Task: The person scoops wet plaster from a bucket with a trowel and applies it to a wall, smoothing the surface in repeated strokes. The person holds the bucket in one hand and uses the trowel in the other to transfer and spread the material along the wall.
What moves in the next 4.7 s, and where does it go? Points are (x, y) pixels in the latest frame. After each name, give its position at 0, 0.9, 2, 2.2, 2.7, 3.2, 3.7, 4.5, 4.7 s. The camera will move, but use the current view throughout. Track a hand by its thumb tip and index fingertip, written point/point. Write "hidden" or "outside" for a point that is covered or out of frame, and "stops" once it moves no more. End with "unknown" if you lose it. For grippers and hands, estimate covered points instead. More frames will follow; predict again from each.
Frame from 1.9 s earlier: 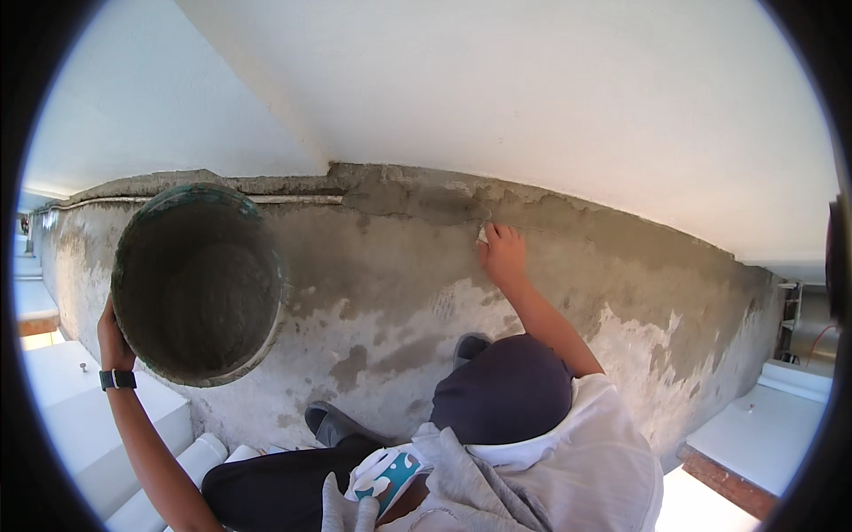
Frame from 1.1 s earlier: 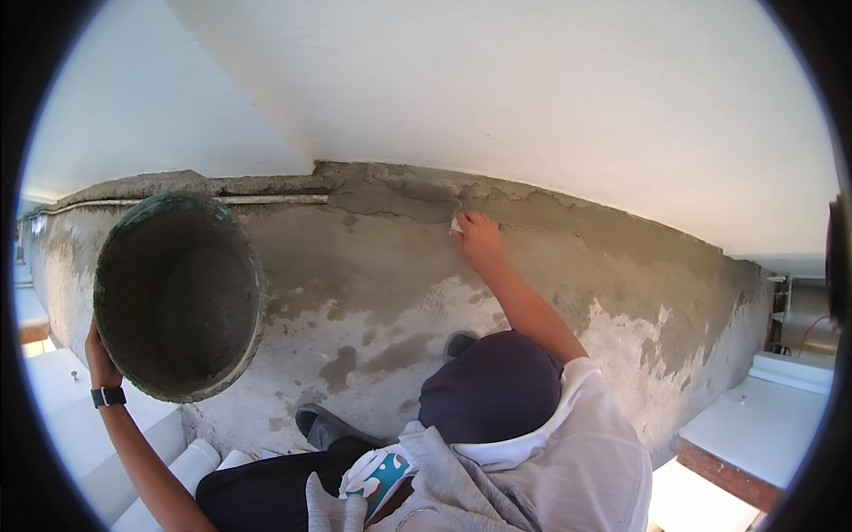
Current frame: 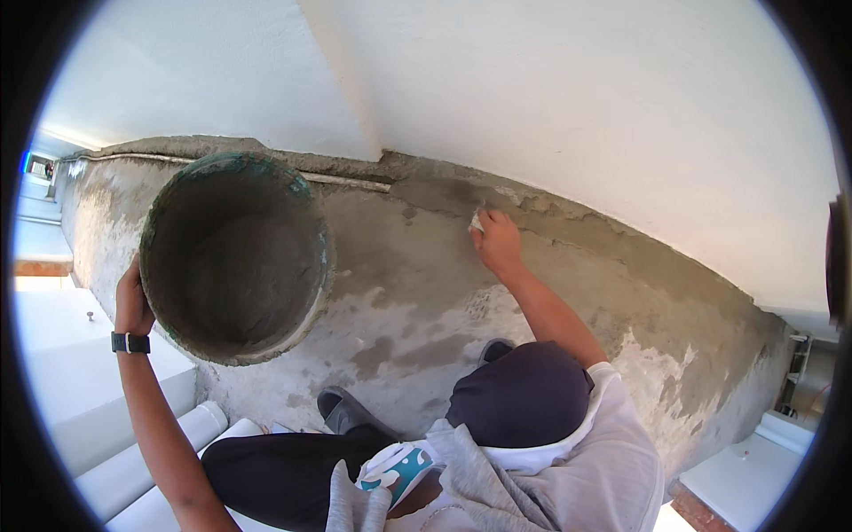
green plaster bucket: (236, 259) (237, 262) (235, 261) (235, 261) (234, 262) (222, 265) (228, 264) (221, 262) (214, 267)
trowel with pale handle: (466, 203) (436, 197) (462, 179) (453, 173) (427, 190) (506, 204) (565, 221) (635, 245) (625, 237)
right hand: (473, 230)/(478, 213) (442, 224)/(448, 205) (471, 207)/(480, 195) (460, 205)/(467, 198) (438, 219)/(440, 210) (503, 230)/(513, 219) (561, 248)/(570, 238) (633, 275)/(641, 266) (627, 263)/(634, 255)

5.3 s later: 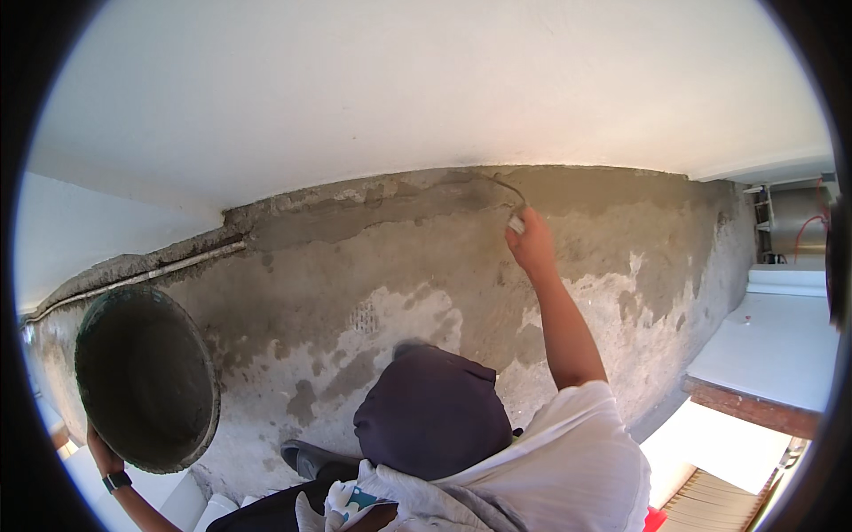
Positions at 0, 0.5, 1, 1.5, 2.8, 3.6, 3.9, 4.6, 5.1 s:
trowel with pale handle: (506, 194) (498, 218) (497, 229) (475, 212) (450, 205) (445, 204) (480, 211) (512, 210) (543, 226)
left hand: (90, 411)/(100, 399) (93, 399)/(103, 385) (95, 402)/(104, 386) (95, 405)/(105, 392) (95, 409)/(102, 395) (89, 392)/(100, 380) (88, 393)/(99, 385) stops
right hand: (510, 228)/(519, 219) (472, 246)/(489, 239) (458, 249)/(478, 247) (443, 240)/(465, 234) (461, 236)/(466, 223) (451, 240)/(458, 228) (471, 244)/(484, 229) (523, 222)/(532, 223) (554, 239)/(559, 242)

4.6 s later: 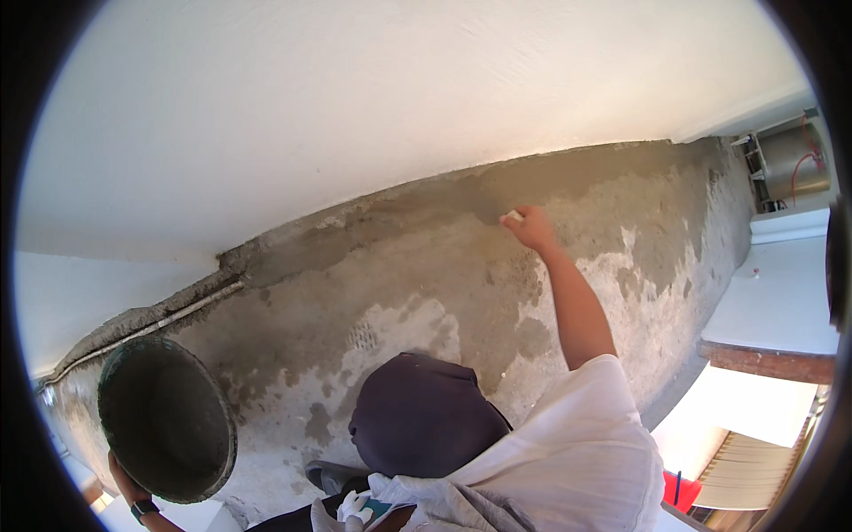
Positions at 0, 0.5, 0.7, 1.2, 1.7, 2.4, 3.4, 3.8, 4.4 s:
trowel with pale handle: (490, 209) (524, 219) (524, 208) (497, 202) (430, 222) (437, 218) (372, 232) (358, 246) (363, 229)
right hand: (502, 219)/(512, 218) (536, 230)/(544, 232) (537, 221)/(548, 229) (503, 212)/(515, 226) (440, 235)/(456, 247) (420, 251)/(437, 249) (361, 269)/(380, 266) (362, 282)/(376, 271) (376, 254)/(382, 239)

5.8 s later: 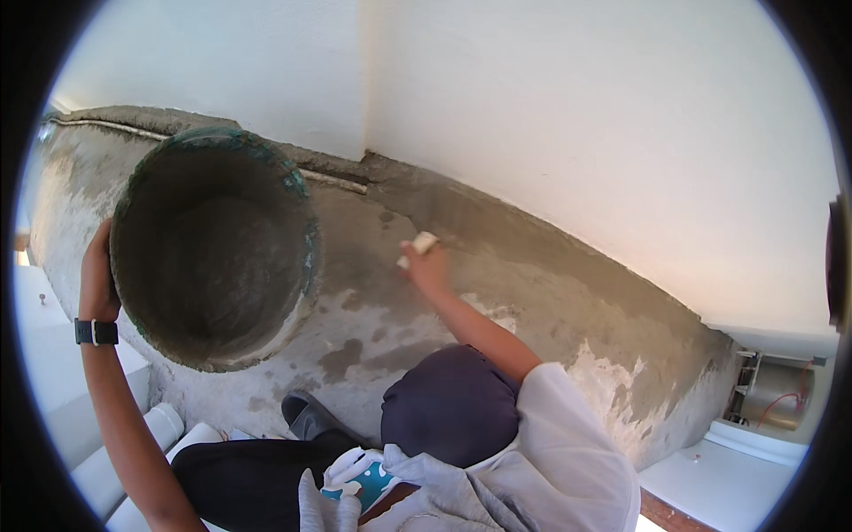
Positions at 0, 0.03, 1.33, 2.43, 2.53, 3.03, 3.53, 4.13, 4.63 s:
green plaster bucket: (216, 250) (216, 250) (211, 247) (205, 250) (202, 250) (193, 250) (189, 248) (182, 249) (181, 251)
trowel with pale handle: (431, 226) (444, 228) (438, 237) (493, 249) (514, 254) (533, 260) (529, 260) (612, 294) (599, 289)
left hand: (112, 221)/(131, 212) (112, 221)/(131, 212) (110, 216)/(131, 211) (105, 222)/(126, 219) (104, 223)/(123, 218) (100, 219)/(121, 218) (98, 215)/(118, 217) (95, 214)/(116, 219) (93, 222)/(112, 223)
right hand: (408, 242)/(413, 246) (420, 244)/(424, 248) (443, 271)/(455, 265) (497, 260)/(504, 270) (519, 267)/(522, 279) (539, 273)/(540, 286) (537, 271)/(536, 280) (615, 304)/(611, 315) (596, 300)/(594, 314)

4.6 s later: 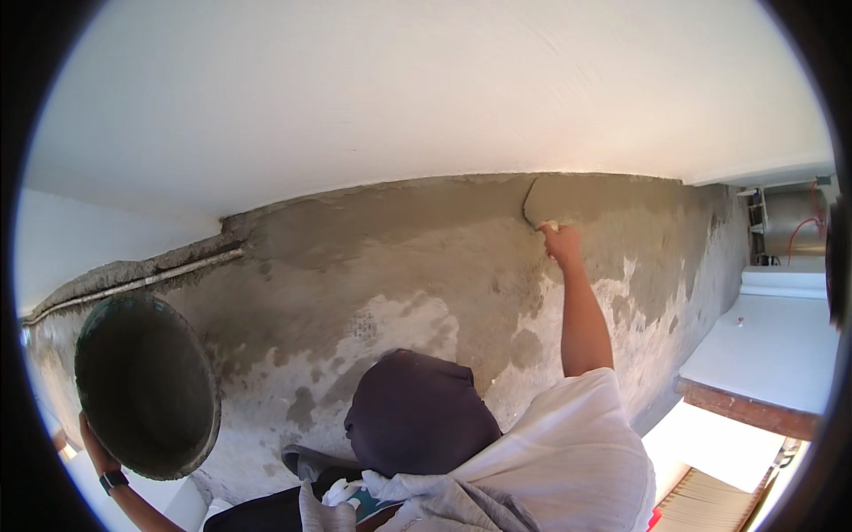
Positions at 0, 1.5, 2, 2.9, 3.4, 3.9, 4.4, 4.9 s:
green plaster bucket: (148, 386) (150, 378) (152, 386) (129, 371) (131, 360) (128, 362) stops
trowel with pale handle: (541, 210) (343, 236) (350, 210) (390, 245) (279, 264) (273, 262) (292, 248) (337, 246)
left hand: (86, 407)/(96, 399) (96, 391)/(114, 395) (96, 400)/(106, 407) (85, 411)/(94, 403) (84, 398)/(91, 387) (84, 403)/(92, 391) (86, 409)/(93, 397) (87, 414)/(94, 402)
right hand: (542, 224)/(547, 239) (349, 260)/(373, 256) (350, 233)/(369, 219) (369, 283)/(385, 284) (268, 299)/(289, 298) (267, 302)/(288, 296) (287, 282)/(306, 277) (353, 274)/(371, 258)

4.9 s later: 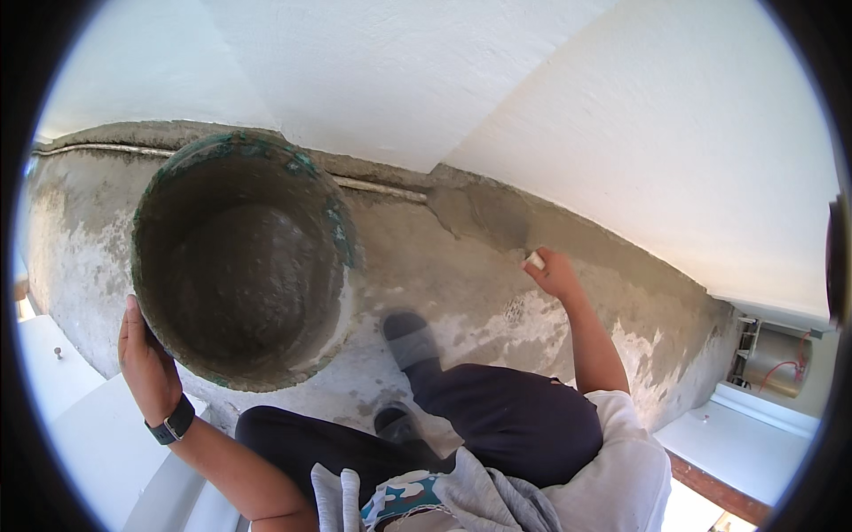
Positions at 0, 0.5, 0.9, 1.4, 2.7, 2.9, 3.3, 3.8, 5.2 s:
green plaster bucket: (245, 261) (243, 261) (234, 260) (233, 259) (224, 258) (223, 260) (232, 258) (230, 261) (227, 284)
trowel with pale handle: (514, 237) (510, 233) (519, 238) (487, 218) (557, 247) (582, 255) (497, 240) (515, 229) (268, 227)
left hand: (128, 303)/(148, 288) (121, 303)/(140, 284) (116, 299)/(133, 281) (116, 295)/(134, 278) (113, 296)/(124, 277) (115, 298)/(126, 280) (116, 297)/(135, 279) (113, 303)/(132, 284) (160, 302)/(177, 306)
right hand: (525, 266)/(534, 258) (516, 250)/(526, 246) (530, 255)/(541, 251) (495, 240)/(506, 247) (565, 258)/(571, 272) (581, 267)/(581, 286) (496, 255)/(505, 267) (515, 241)/(518, 258) (293, 268)/(296, 264)

